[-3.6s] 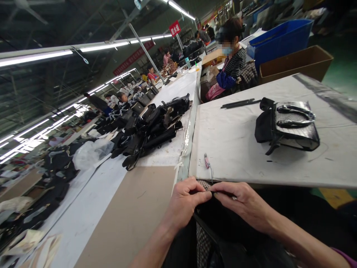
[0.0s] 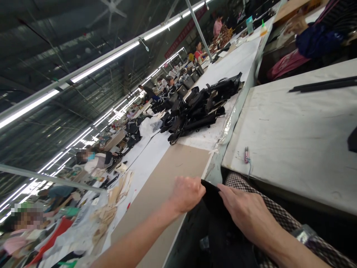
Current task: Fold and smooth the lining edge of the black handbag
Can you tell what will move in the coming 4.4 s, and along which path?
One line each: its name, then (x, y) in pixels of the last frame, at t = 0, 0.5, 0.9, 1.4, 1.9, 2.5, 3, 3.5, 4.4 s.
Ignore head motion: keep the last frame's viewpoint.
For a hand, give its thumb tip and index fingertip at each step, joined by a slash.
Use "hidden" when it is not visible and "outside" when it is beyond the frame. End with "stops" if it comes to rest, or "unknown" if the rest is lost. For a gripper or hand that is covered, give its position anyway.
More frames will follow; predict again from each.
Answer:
black handbag with black lining: (226, 234) (228, 233) (238, 226) (241, 227) (236, 232) (230, 229) (240, 226) (262, 222) (261, 232)
left hand: (200, 185)/(198, 191) (199, 183)/(200, 189) (205, 176)/(204, 185) (215, 186)/(212, 199) unknown
right hand: (227, 194)/(218, 187) (227, 193)/(218, 186) (242, 199)/(232, 182) (248, 198)/(238, 189) (244, 203)/(235, 189) (243, 208)/(232, 193) (246, 202)/(236, 189) (276, 217)/(269, 217) (253, 186)/(243, 181)

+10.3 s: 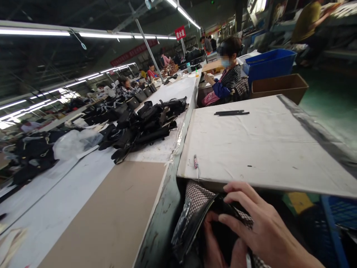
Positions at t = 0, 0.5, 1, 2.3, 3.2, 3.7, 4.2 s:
black handbag with plastic-wrapped handles: (215, 234) (208, 234) (187, 246) (201, 231) (204, 225) (197, 200) (190, 210)
right hand: (228, 213)/(230, 206) (211, 195)/(216, 205) (201, 194)/(207, 201) (208, 198)/(207, 203) (205, 192)/(211, 194) (217, 229)/(211, 252) (217, 236)/(204, 230)

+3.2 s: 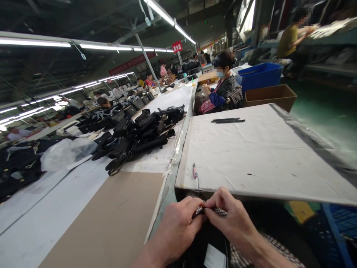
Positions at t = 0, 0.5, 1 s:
black handbag with plastic-wrapped handles: (209, 244) (201, 218) (194, 228)
left hand: (203, 215)/(208, 213) (179, 188)/(183, 180) (170, 209)/(176, 207)
right hand: (208, 205)/(215, 208) (227, 254)/outside (225, 260)/(210, 252)

